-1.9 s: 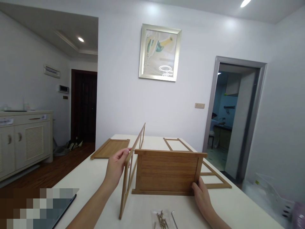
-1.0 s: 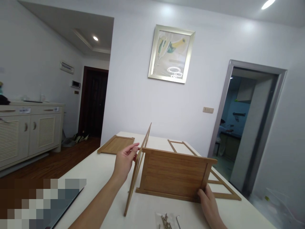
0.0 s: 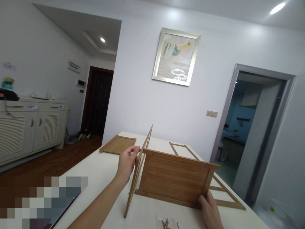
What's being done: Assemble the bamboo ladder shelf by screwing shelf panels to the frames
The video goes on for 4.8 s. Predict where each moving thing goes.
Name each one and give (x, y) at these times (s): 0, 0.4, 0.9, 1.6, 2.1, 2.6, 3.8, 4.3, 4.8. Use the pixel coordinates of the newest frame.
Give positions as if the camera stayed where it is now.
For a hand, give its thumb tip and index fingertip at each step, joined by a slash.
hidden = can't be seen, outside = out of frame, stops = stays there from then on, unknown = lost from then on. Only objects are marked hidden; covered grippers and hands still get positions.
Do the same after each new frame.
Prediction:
left hand: (140, 147)/(141, 147) (143, 149)/(142, 147) (140, 146)/(142, 149) (140, 148)/(140, 143) (139, 150)/(139, 144) (128, 193)/(131, 192) (127, 188)/(128, 188) (129, 189)/(131, 192) (128, 189)/(131, 191)

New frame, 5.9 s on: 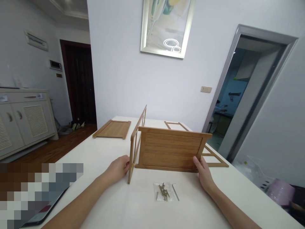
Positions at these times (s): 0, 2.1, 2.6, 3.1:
right hand: (193, 156)/(192, 152) (184, 160)/(193, 156) stops

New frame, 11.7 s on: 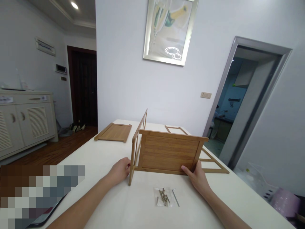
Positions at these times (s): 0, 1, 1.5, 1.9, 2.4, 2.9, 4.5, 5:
bamboo shelf panel: (170, 153) (170, 153) (169, 152) (171, 153) (175, 153) (176, 156) stops
right hand: (184, 164)/(192, 162) (190, 161)/(200, 155) (152, 129)/(151, 127) (148, 131)/(148, 134) (150, 131)/(150, 135) (151, 133)/(152, 140) (153, 133)/(152, 139) (154, 133)/(152, 139)

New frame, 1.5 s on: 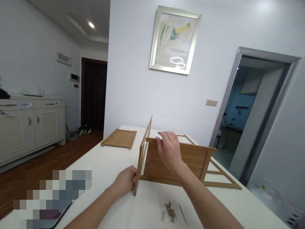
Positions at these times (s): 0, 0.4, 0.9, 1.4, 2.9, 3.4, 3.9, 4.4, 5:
bamboo shelf panel: (176, 163) (177, 164) (181, 164) (183, 168) (185, 169) (184, 169) (182, 169) stops
right hand: (159, 138)/(158, 136) (155, 140)/(154, 143) (157, 139)/(156, 144) (158, 142)/(159, 149) (160, 142)/(158, 148) (160, 143)/(158, 148) (160, 143)/(157, 146) (152, 146)/(148, 143) (153, 150)/(150, 144)

